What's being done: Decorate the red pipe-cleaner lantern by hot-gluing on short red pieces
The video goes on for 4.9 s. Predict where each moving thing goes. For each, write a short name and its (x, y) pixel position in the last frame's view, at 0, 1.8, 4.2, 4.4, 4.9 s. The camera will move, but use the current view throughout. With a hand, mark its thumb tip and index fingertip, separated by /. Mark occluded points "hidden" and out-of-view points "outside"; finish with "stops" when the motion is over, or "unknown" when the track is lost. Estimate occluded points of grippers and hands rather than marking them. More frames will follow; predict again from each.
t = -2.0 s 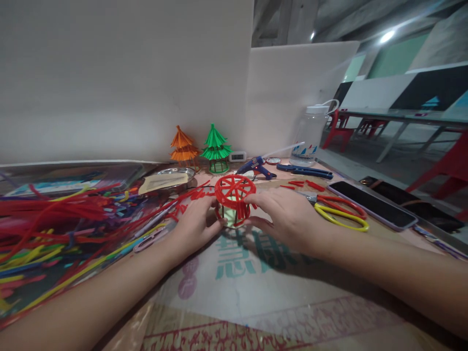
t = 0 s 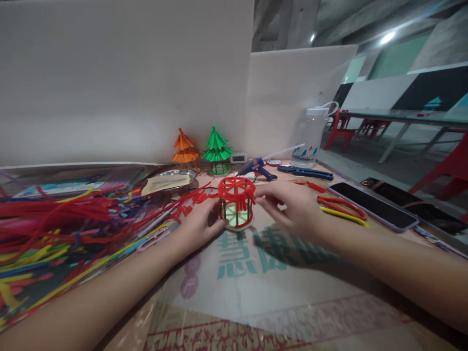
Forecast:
left hand: (225, 220)/(226, 213) (186, 209)/(185, 228) unknown
right hand: (258, 199)/(254, 200) (257, 207)/(253, 208) (258, 196)/(260, 200) (267, 178)/(269, 184) (257, 177)/(260, 166)

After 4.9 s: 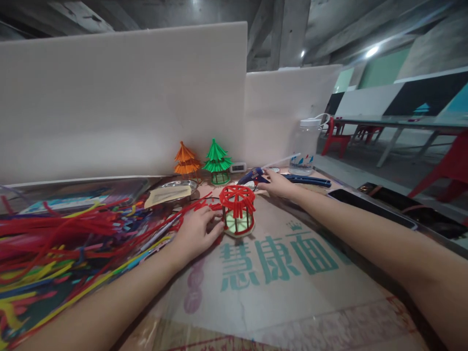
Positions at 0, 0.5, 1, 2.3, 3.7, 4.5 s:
red pipe-cleaner lantern: (238, 210) (239, 210) (227, 203) stops
blue hot glue gun: (255, 175) (257, 174) (284, 203) (274, 213) stops
left hand: (222, 223)/(223, 220) (229, 226)/(228, 214) (218, 219)/(214, 214) (216, 216)/(213, 208) stops
right hand: (257, 186)/(259, 175) (253, 183)/(253, 184) (271, 210)/(265, 211) (262, 220)/(267, 217) stops

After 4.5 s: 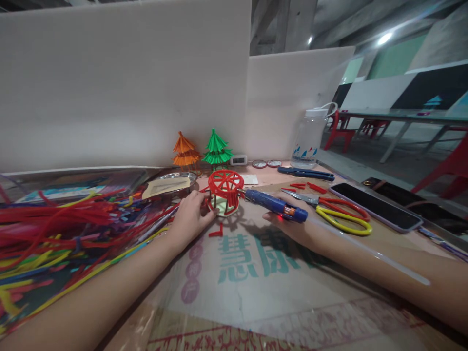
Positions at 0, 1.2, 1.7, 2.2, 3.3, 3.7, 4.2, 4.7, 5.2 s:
red pipe-cleaner lantern: (225, 193) (224, 193) (224, 193) (225, 194) (233, 202) stops
blue hot glue gun: (276, 206) (273, 206) (274, 206) (274, 206) (256, 169) stops
short red pipe-cleaner piece: hidden hidden hidden hidden (200, 197) (218, 202) (242, 229) (250, 201) (248, 201)
left hand: (215, 209)/(212, 201) (216, 209)/(212, 203) (216, 208)/(213, 203) (215, 209)/(213, 202) (195, 196)/(203, 198) (217, 201)/(210, 197) (233, 228)/(229, 234) (225, 213)/(218, 191) (226, 219)/(225, 215)
right hand: (264, 213)/(265, 209) (263, 213)/(264, 209) (262, 213)/(262, 208) (262, 212)/(263, 206) (262, 177)/(265, 176) (268, 187)/(266, 187) (255, 227)/(258, 235) (256, 204)/(262, 214) (254, 209)/(261, 219)

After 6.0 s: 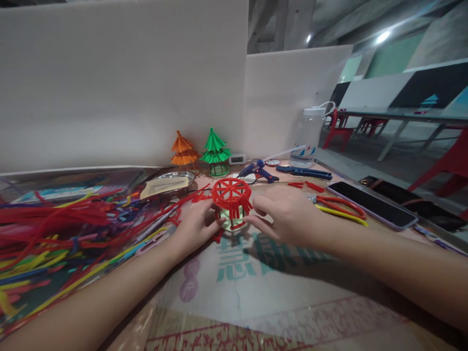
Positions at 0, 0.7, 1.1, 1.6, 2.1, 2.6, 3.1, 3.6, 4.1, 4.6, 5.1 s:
red pipe-cleaner lantern: (232, 204) (231, 204) (231, 204) (232, 203) (233, 203) (233, 202) (229, 198) (224, 197) stops
blue hot glue gun: (254, 169) (254, 169) (254, 169) (254, 169) (254, 169) (252, 167) hidden (264, 221) stops
left hand: (223, 218)/(224, 211) (223, 217)/(225, 210) (223, 217)/(225, 211) (221, 215)/(222, 212) (221, 214)/(219, 213) (221, 214)/(219, 213) (220, 213)/(221, 201) (217, 209)/(215, 199) stops
right hand: (246, 217)/(256, 215) (245, 212)/(239, 201) (244, 217)/(238, 202) (259, 185)/(263, 187) (262, 179)/(267, 168) (254, 177)/(259, 177) (276, 190)/(270, 188) (261, 232)/(263, 220) (259, 230)/(262, 213) stops

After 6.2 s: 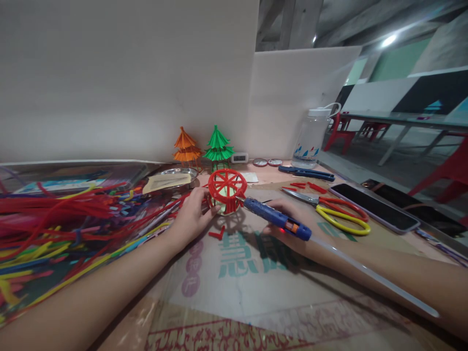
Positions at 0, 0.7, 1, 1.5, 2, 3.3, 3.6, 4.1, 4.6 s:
blue hot glue gun: (277, 218) (277, 219) (276, 219) (277, 220) (289, 184) (259, 167) stops
short red pipe-cleaner piece: (214, 235) (214, 235) (214, 235) (214, 235) (214, 235) (217, 218) (238, 230) (237, 227) (245, 202)
right hand: (262, 229)/(262, 211) (261, 228)/(261, 212) (262, 227)/(261, 213) (263, 228)/(261, 212) (274, 194)/(276, 190) (278, 174)/(281, 172) (252, 212)/(254, 218) (237, 230)/(239, 238) (247, 202)/(255, 214)

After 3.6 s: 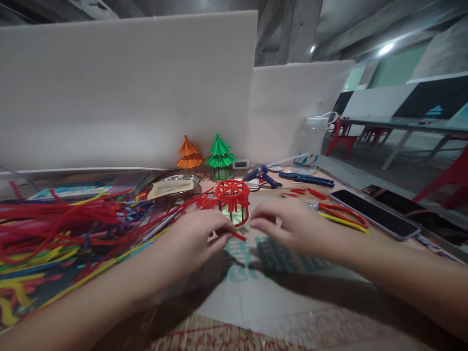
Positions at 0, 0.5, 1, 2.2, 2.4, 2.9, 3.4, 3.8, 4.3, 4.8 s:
red pipe-cleaner lantern: (233, 203) (233, 203) (233, 204) (235, 206) stops
short red pipe-cleaner piece: (238, 236) (238, 233) (245, 208) (244, 213) hidden hidden hidden hidden hidden hidden
left hand: (229, 233)/(235, 238) (232, 232)/(235, 234) (224, 214)/(218, 196) (225, 222)/(225, 212) (225, 223)/(226, 212) (224, 225)/(225, 218) (225, 225)/(228, 216) (226, 223)/(228, 214) (223, 222)/(227, 207) (224, 221)/(226, 208)
right hand: (252, 218)/(254, 224) (238, 236)/(240, 243) (247, 208)/(256, 220) (249, 215)/(254, 223) (250, 212)/(252, 209) (246, 221)/(241, 203) (250, 217)/(244, 209) (254, 209)/(245, 205) (255, 210)/(250, 214) (268, 187)/(273, 196)

